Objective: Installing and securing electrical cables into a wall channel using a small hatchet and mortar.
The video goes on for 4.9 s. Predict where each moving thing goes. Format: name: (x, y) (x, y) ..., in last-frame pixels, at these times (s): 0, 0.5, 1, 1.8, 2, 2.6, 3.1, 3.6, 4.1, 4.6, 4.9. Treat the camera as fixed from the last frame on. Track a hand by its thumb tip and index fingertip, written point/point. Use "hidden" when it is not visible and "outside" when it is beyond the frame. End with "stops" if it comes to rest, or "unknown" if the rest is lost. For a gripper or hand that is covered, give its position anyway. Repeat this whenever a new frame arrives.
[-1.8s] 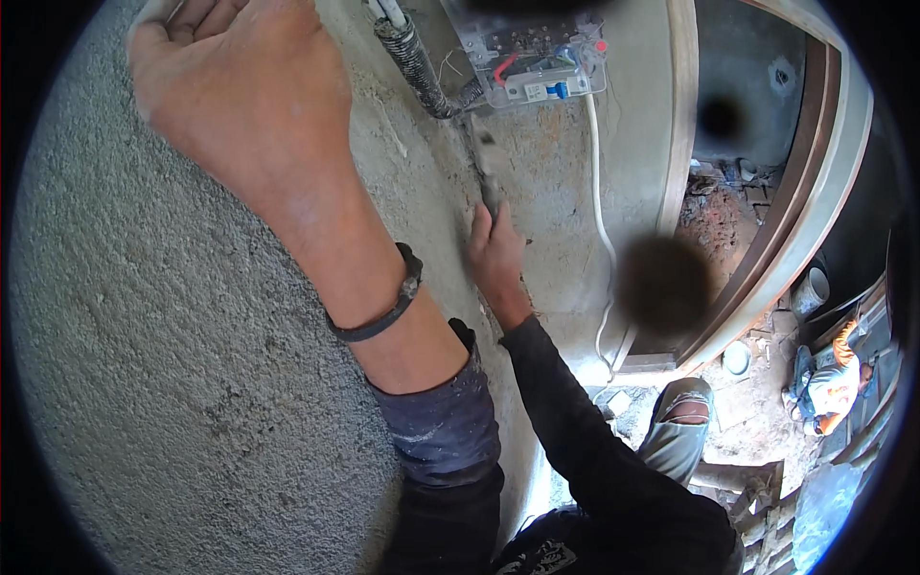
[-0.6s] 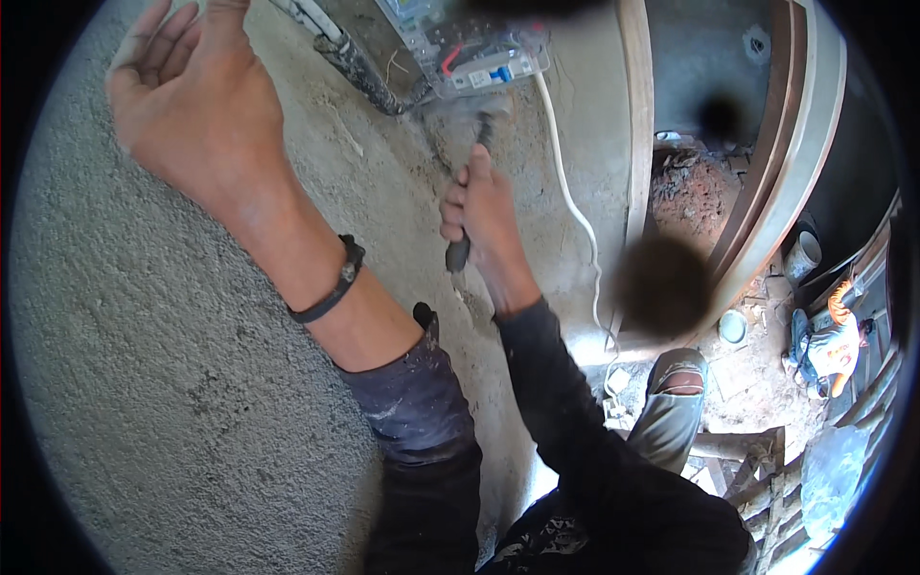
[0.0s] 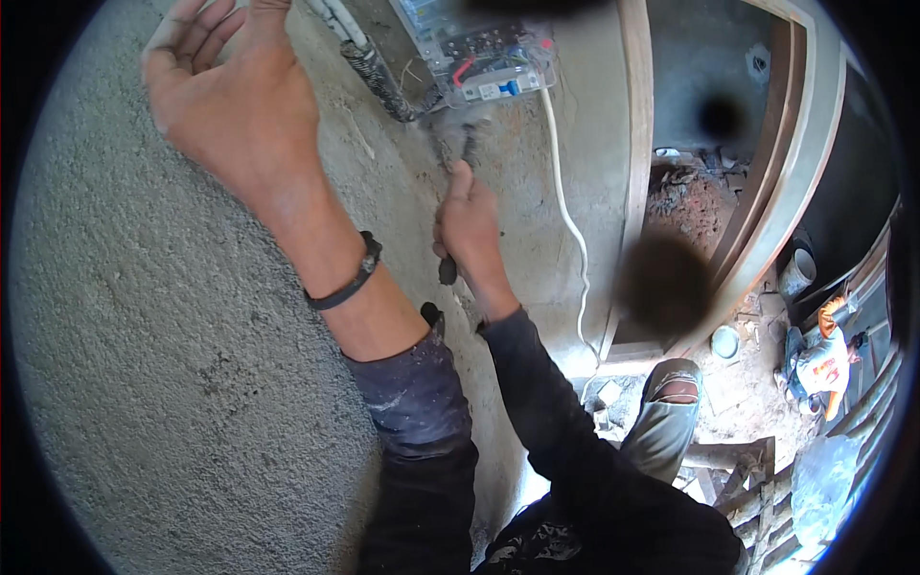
small hatchet: (466, 161) (454, 149) (441, 143) (440, 171) (439, 175) (443, 182) (439, 174) (433, 168) (441, 173) (448, 183) (454, 194)
right hand: (450, 153)/(435, 196) (454, 147)/(442, 183) (441, 142)/(433, 180) (433, 193)/(452, 196) (429, 196)/(448, 198) (433, 190)/(449, 198) (430, 186)/(447, 197) (425, 181)/(443, 193) (431, 188)/(449, 198) (433, 201)/(453, 210) (443, 202)/(462, 214)

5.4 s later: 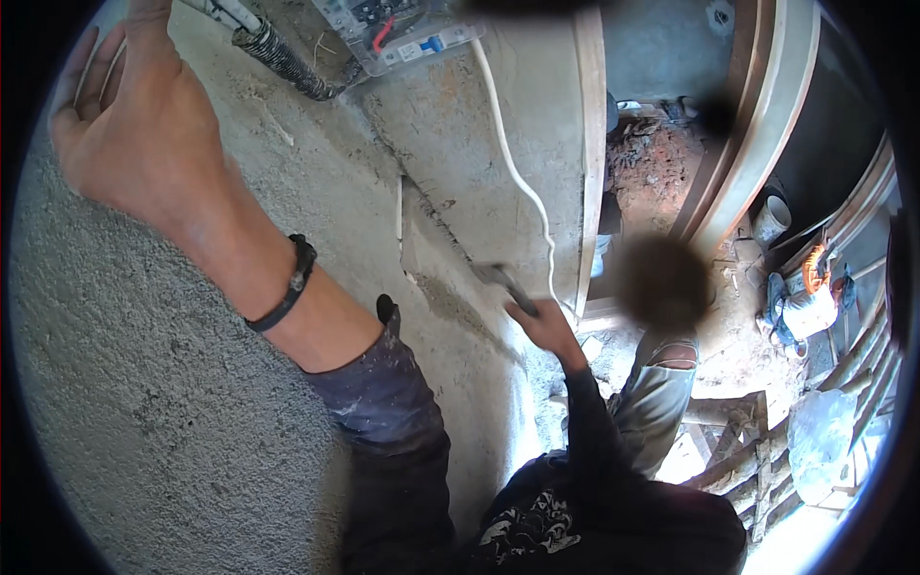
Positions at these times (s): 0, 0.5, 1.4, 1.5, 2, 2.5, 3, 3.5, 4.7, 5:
small hatchet: (515, 292) (635, 330) (632, 304) (626, 281) (457, 109) (422, 108) (411, 107) (427, 116) stops
long white electrical cable: (528, 191) (528, 191) (465, 248) (460, 246) (458, 242) (459, 219) (463, 214) (496, 261) (440, 202) (427, 189)
left hand: outside/(113, 38) (242, 35)/(181, 90) (402, 141)/(398, 136) (388, 132)/(387, 131) (371, 115)/(367, 114) (348, 124)/(349, 100) (346, 123)/(341, 99) (355, 103)/(349, 94) (457, 119)/(418, 123) (461, 120)/(435, 130)
right hand: (508, 301)/(522, 315) (626, 322)/(618, 340) (616, 306)/(609, 325) (612, 276)/(608, 287) (484, 110)/(471, 85) (433, 81)/(427, 69) (426, 77)/(419, 64) (453, 99)/(425, 59) (435, 109)/(429, 65) (445, 114)/(433, 55)

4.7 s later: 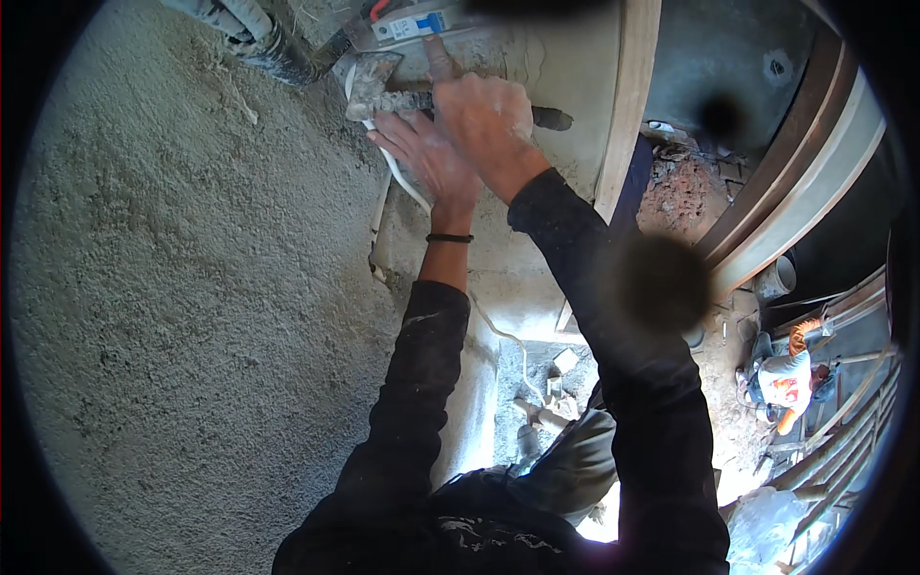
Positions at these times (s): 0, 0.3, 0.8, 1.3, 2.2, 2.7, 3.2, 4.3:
small hatchet: (417, 103) (420, 100) (417, 108) (449, 102) (466, 76) (479, 107) (449, 91) (497, 83)
long white electrical cable: (423, 203) (415, 183) (446, 242) (435, 240) (399, 179) (449, 255) (405, 187) (437, 242)
left hand: (463, 111)/(418, 109) (470, 111)/(439, 117) (443, 118)/(415, 115) (458, 95)/(421, 56) (436, 44)/(338, 69) (436, 50)/(425, 41) (448, 58)/(441, 60) (397, 48)/(335, 48)
right hand: (437, 98)/(440, 46) (448, 104)/(446, 35) (453, 104)/(441, 42) (443, 121)/(473, 107) (471, 76)/(505, 96) (497, 103)/(512, 84) (476, 79)/(465, 49) (486, 101)/(511, 75)

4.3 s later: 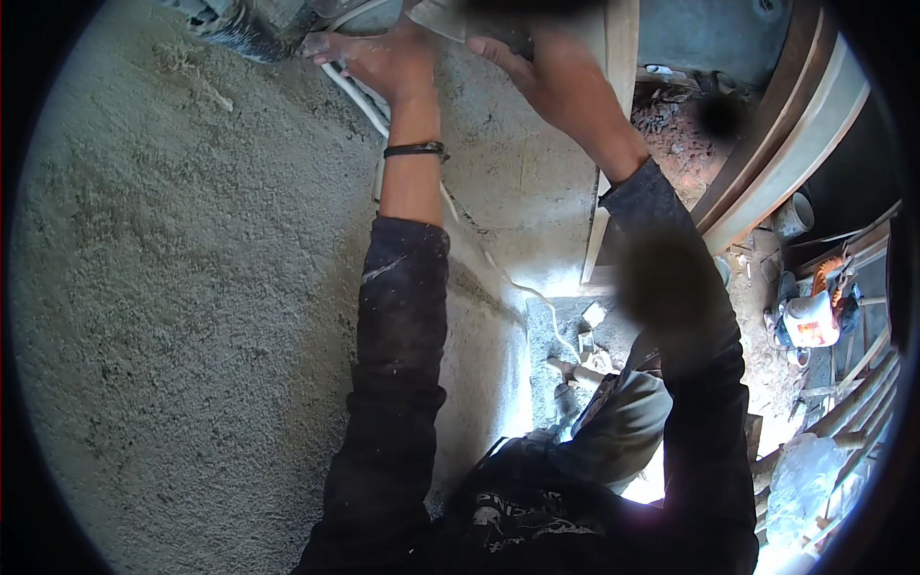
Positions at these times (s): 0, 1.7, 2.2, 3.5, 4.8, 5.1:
small hatchet: (486, 29) hidden hidden hidden (565, 348) (568, 341)
long white electrical cable: (450, 204) (404, 125) (411, 139) (359, 146) (421, 139) (415, 152)
left hand: (378, 17)/(313, 26) outside/(350, 16) outside/(347, 26) (408, 5)/(312, 59) (451, 4)/(346, 49) outside/(333, 43)

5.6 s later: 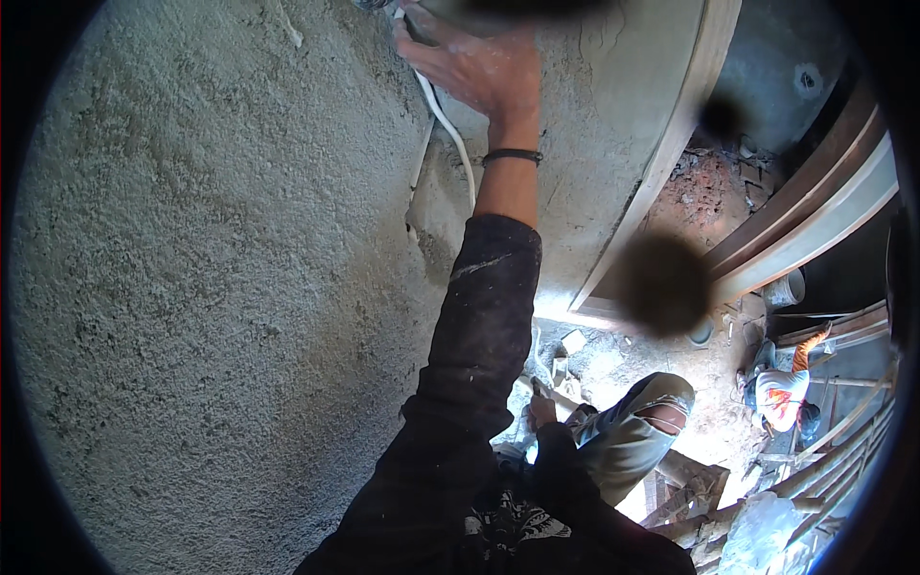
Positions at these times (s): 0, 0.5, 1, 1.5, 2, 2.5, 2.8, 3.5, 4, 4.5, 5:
small hatchet: (539, 392) (552, 323) (564, 294) (573, 307) (568, 304) (591, 317) (692, 304) (713, 492) (711, 459) (583, 290) hidden
long white electrical cable: (466, 158) (470, 164) (469, 162) (461, 131) (450, 122) (488, 206) (489, 214) (492, 219) (483, 214) (493, 215) (470, 217)
left hand: outside/(413, 5) outside/(413, 12) outside/(402, 12) outside/(408, 12) outside/(406, 12) outside/(445, 5) outside/(462, 8) (507, 15)/(418, 10) (454, 36)/(399, 14) (440, 15)/outside (441, 42)/(377, 13)
right hand: (537, 392)/(532, 387) (540, 320)/(541, 328) (551, 289)/(549, 306) (559, 305)/(559, 321) (557, 303)/(557, 319) (579, 314)/(580, 332) (680, 317)/(670, 316) (705, 495)/(702, 491) (693, 461)/(687, 463) (561, 284)/(562, 307) (643, 410)/(643, 408)

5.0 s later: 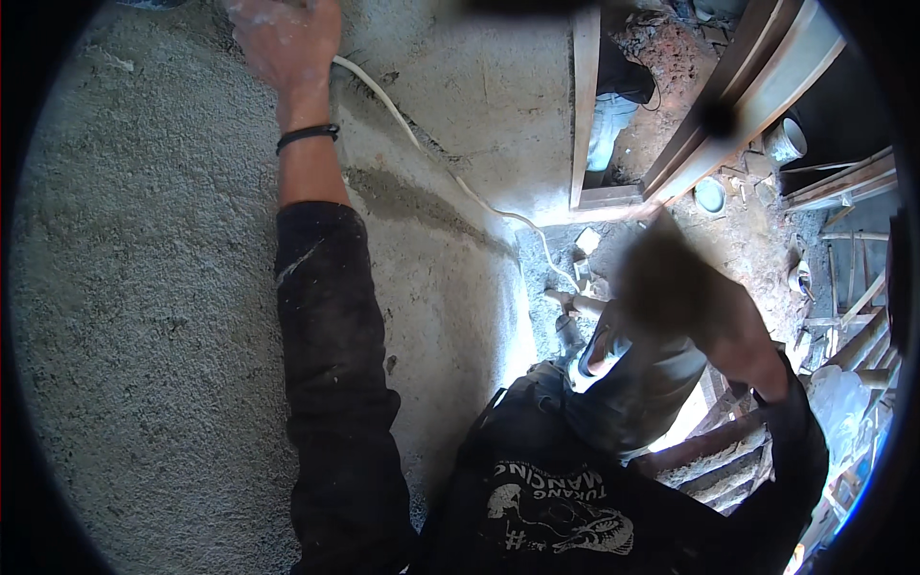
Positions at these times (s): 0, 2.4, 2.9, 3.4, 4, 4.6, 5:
small hatchet: hidden hidden hidden (703, 200) hidden hidden (691, 149)
long white electrical cable: (408, 134) (460, 128) (443, 115) (446, 165) (446, 165) hidden hidden
left hand: outside outside/(240, 12) outside/(246, 6) (289, 30)/(252, 40) outside (665, 36)/(660, 15) (603, 55)/(577, 31)
right hand: (672, 294)/(672, 292) (746, 410)/(755, 419) (736, 404)/(742, 405) (704, 207)/(708, 213) (690, 127)/(694, 134) (691, 147)/(694, 145) (695, 157)/(697, 153)

